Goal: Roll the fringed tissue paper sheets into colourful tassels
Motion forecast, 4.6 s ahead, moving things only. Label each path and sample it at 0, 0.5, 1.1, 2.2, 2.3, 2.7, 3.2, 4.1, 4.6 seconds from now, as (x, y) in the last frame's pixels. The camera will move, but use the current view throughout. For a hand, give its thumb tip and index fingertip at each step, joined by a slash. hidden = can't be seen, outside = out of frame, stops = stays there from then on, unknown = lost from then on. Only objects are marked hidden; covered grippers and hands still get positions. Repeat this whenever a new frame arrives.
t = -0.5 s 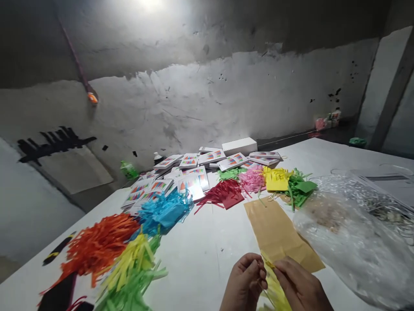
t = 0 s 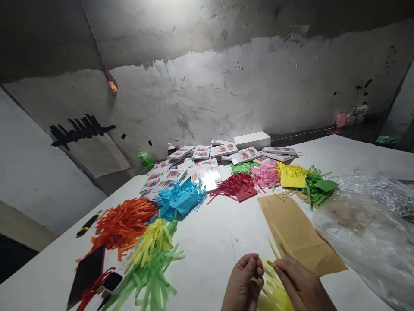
yellow tissue paper tassel: (273, 289) (267, 287) (267, 293) (266, 297) (267, 296) (266, 295) (267, 297) (267, 300) (264, 296)
right hand: (279, 270)/(274, 274) (271, 271)/(265, 280) (270, 273)/(268, 286) (266, 277)/(265, 291) (268, 278)/(267, 291) (266, 279)/(266, 293) (266, 275)/(267, 291) (265, 281)/(262, 287) (263, 277)/(259, 284)

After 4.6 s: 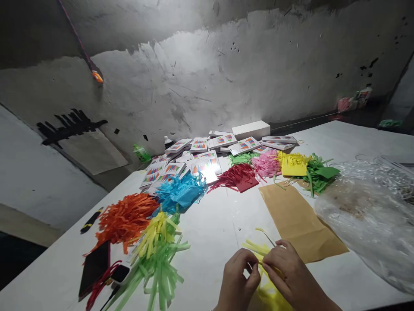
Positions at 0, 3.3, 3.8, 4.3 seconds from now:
yellow tissue paper tassel: (269, 283) hidden (170, 247) (170, 247)
stack of pink fringed tissue sheets: (267, 164) (247, 172) (236, 232) (234, 229)
left hand: (252, 266)/(259, 269) (241, 154)/(240, 156) (217, 212)/(217, 209) unknown

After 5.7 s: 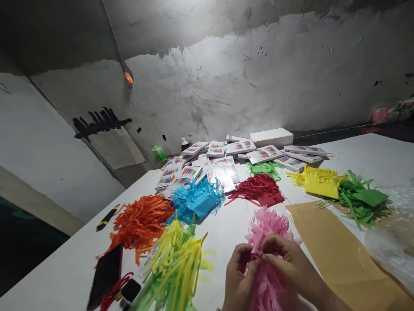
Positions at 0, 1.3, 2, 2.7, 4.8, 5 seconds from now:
stack of pink fringed tissue sheets: (268, 255) (267, 253) (270, 253) (277, 263) (275, 159) (280, 164)
left hand: (259, 259)/(257, 253) (255, 258)/(258, 266) (256, 260)/(260, 263) (257, 259)/(264, 266) (290, 168)/(288, 167) unknown
right hand: (263, 256)/(260, 257) (269, 254)/(257, 252) (265, 258)/(270, 267) (268, 257)/(265, 261) unknown

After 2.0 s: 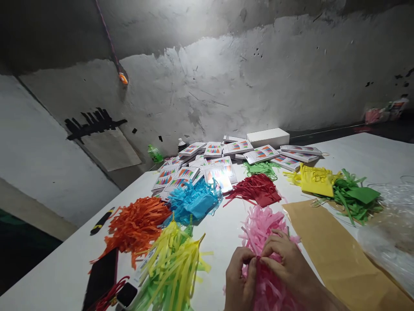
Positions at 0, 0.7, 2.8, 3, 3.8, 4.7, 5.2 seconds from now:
stack of pink fringed tissue sheets: (266, 252) (270, 258) (263, 161) (267, 165) (283, 179) stops
single pink fringed tissue sheet: hidden hidden hidden hidden (306, 281) (292, 292) (296, 272)
left hand: (253, 259)/(257, 263) (254, 259)/(261, 265) (286, 168)/(285, 167) unknown

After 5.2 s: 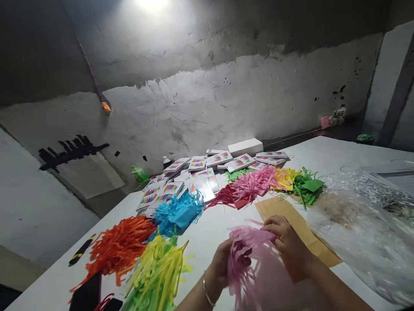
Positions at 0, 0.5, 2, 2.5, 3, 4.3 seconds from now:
single pink fringed tissue sheet: (249, 249) (262, 222) hidden hidden (244, 260) (239, 276)
left hand: (240, 237)/(244, 246) (231, 250)/(238, 243) unknown
right hand: (273, 231)/(260, 232) (292, 224)/(276, 216) (389, 248)/(406, 229) (381, 187)/(376, 189) unknown

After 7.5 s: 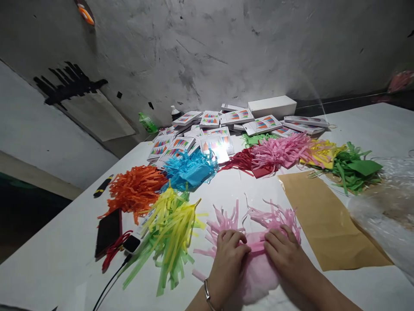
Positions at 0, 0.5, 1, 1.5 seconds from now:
left hand: (249, 251)/(254, 255) (244, 243)/(247, 245) (251, 246)/(251, 248) (249, 248)/(252, 253)
right hand: (273, 246)/(265, 249) (268, 235)/(265, 240) (259, 242)/(259, 249) (269, 243)/(267, 250)

